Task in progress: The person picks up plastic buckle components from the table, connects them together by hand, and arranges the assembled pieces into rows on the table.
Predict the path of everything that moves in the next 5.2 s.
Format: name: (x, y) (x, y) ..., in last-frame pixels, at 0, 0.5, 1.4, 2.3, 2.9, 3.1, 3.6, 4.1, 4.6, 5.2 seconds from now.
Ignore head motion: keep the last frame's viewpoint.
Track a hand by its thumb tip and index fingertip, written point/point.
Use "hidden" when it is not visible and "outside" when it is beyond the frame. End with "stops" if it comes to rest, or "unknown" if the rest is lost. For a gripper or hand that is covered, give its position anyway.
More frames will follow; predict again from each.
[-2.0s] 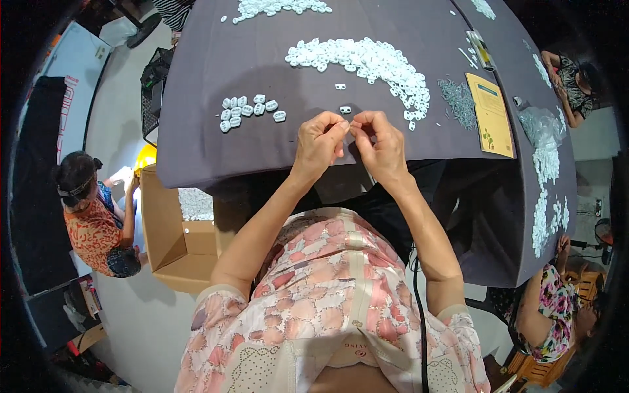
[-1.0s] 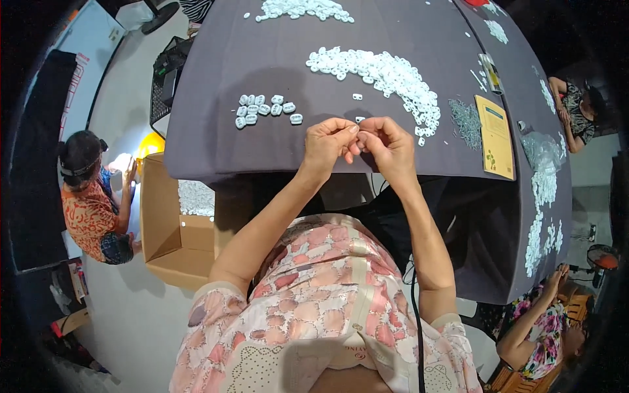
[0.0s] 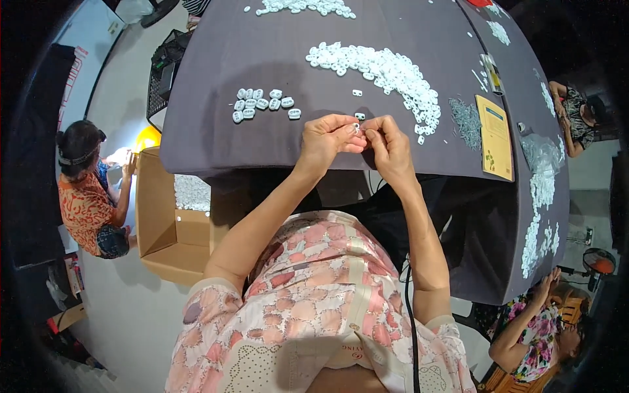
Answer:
small white buckle insert: (356, 127) (358, 128) (357, 127) (349, 117) (344, 117) (345, 118) (348, 119) (350, 120) (353, 122) hidden
white oval buckle shell: hidden hidden hidden (370, 71) (372, 84) (364, 110) (360, 120) stops
left hand: (353, 125)/(358, 121) (355, 127)/(358, 123) (353, 124)/(358, 124) (346, 117)/(348, 116) (342, 115)/(345, 114) (342, 114)/(345, 114) (344, 115)/(345, 115) (348, 121)/(349, 118) (350, 121)/(352, 120) (352, 120)/(356, 118)
right hand: (372, 129)/(372, 130) (368, 132)/(371, 132) (365, 130)/(367, 131) (373, 77)/(372, 75) (374, 86)/(374, 82) (369, 109)/(367, 102) (363, 125)/(360, 115) stops

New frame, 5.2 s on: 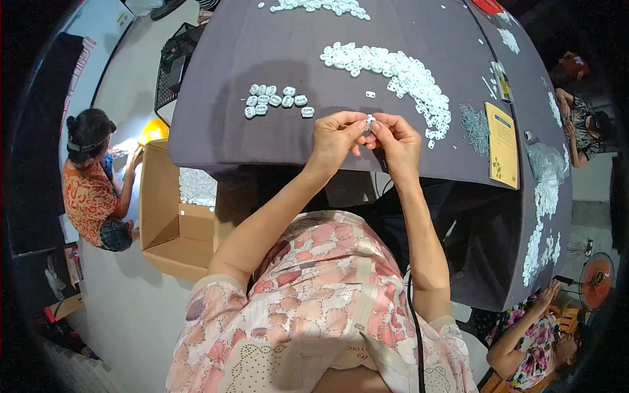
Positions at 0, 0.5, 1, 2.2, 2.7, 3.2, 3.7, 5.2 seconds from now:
white oval buckle shell: (370, 121) (369, 123) (372, 124) (367, 138) (365, 137) hidden hidden (358, 140)
left hand: (364, 121)/(368, 119) (362, 122)/(365, 121) (362, 123)/(364, 121) (359, 136)/(360, 132) (358, 136)/(362, 131) (357, 136)/(359, 132) (353, 141)/(355, 139) (357, 134)/(354, 133)
right hand: (376, 122)/(371, 116) (371, 128)/(371, 117) (371, 129)/(368, 119) (372, 141)/(374, 136) (373, 142)/(373, 137) (371, 141)/(371, 139) (369, 145)/(370, 147) (364, 144)/(366, 132)

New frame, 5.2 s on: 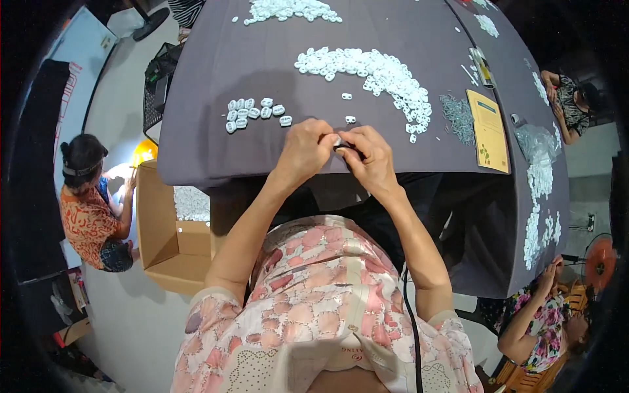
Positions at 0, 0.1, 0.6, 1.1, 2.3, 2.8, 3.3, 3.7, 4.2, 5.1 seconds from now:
white oval buckle shell: (338, 141) (325, 135) (278, 115) stops
small white buckle insert: (350, 119) (350, 119) (353, 116) (355, 133) (354, 136) (356, 139) (355, 141) (355, 140) (354, 138) (345, 126)
left hand: (337, 136)/(334, 136) (311, 126)/(304, 126) (330, 130)/(327, 126) (348, 131)/(351, 133) (350, 136)/(353, 136) (352, 137)/(357, 139) (355, 138)/(358, 140) (353, 137)/(358, 139) (352, 135)/(357, 136) (342, 126)/(346, 127)
right hand: (345, 145)/(346, 133) (359, 146)/(357, 136) (353, 119)/(356, 115) (383, 135)/(379, 131) (394, 135)/(393, 135) (365, 140)/(361, 136) (364, 141)/(359, 136) (364, 139)/(361, 132) (363, 138)/(360, 129) (382, 101)/(380, 97)

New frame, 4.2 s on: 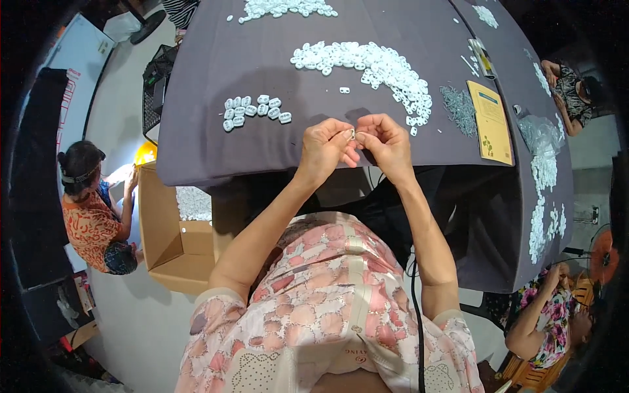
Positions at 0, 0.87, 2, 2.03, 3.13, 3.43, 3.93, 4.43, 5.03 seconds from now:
small white buckle insert: (352, 134) (342, 122) (341, 120) (341, 121) (342, 122) (343, 124) hidden hidden hidden
white oval buckle shell: hidden hidden hidden hidden (351, 116) (349, 118) (347, 119) (347, 122) (347, 128)
left hand: (350, 131)/(355, 132) (339, 121)/(344, 122) (337, 118)/(341, 120) (336, 119)/(342, 120) (342, 121)/(344, 124) (343, 122)/(348, 126) (342, 123)/(345, 122) (340, 124)/(342, 118) (341, 128)/(342, 123)
right hand: (361, 133)/(358, 124) (380, 95)/(378, 90) (342, 69)/(342, 66) (343, 69)/(343, 66) (354, 118)/(351, 109) (353, 121)/(350, 113) (350, 125)/(347, 114) (353, 125)/(348, 117) (356, 132)/(349, 124)

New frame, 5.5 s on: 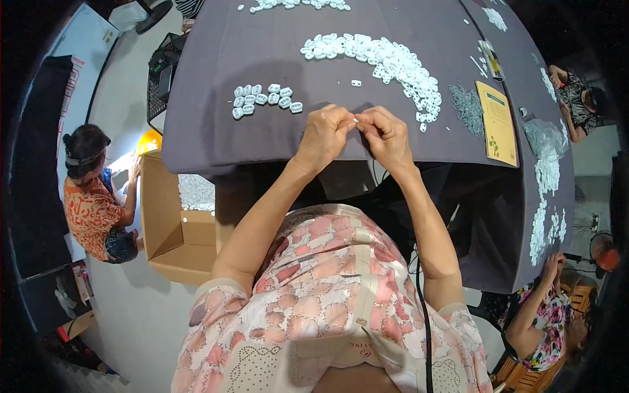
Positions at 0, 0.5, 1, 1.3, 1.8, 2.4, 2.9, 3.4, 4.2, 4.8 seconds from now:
left hand: (351, 122)/(350, 118) (350, 123)/(344, 121) (347, 120)/(341, 121) (346, 118)/(347, 124) (346, 119)/(344, 125) (292, 107)/(288, 112) (296, 107)/(290, 111) (319, 99)/(313, 99) (328, 66)/(328, 59) (336, 78)/(337, 77)
right hand: (365, 124)/(359, 117) (360, 124)/(358, 121) (359, 124)/(360, 125) (357, 129)/(355, 116) (358, 128)/(356, 116) (456, 114)/(456, 112) (458, 116)/(459, 114) (455, 112)/(454, 109) (413, 128)/(412, 124) (408, 126)/(405, 122)

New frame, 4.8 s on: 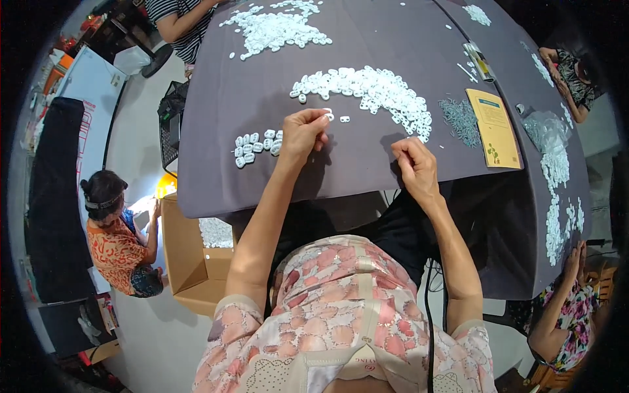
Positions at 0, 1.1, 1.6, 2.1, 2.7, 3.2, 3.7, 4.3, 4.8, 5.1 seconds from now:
small white buckle insert: (345, 119) (348, 119) (345, 149) (348, 157) (346, 157) (345, 156) (347, 156) (332, 149) stops
white oval buckle shell: (328, 115) hidden (334, 134) (334, 134) (334, 134) (334, 134) (334, 134) (334, 134) (339, 136) (338, 144)
left hand: (327, 116)/(328, 114) (344, 120)/(344, 114) (347, 151)/(344, 145) (347, 158)/(351, 151) (346, 156)/(348, 156) (346, 155)/(348, 154) (346, 155)/(349, 156) (335, 150)/(338, 149) stops
right hand: (401, 152)/(398, 149) (369, 134)/(367, 130) (354, 148)/(351, 148) (354, 154)/(351, 156) (358, 157)/(354, 150) (357, 157)/(354, 152) (360, 159)/(354, 152) (356, 137)/(352, 134) (343, 139)/(343, 133) (343, 144)/(341, 138)

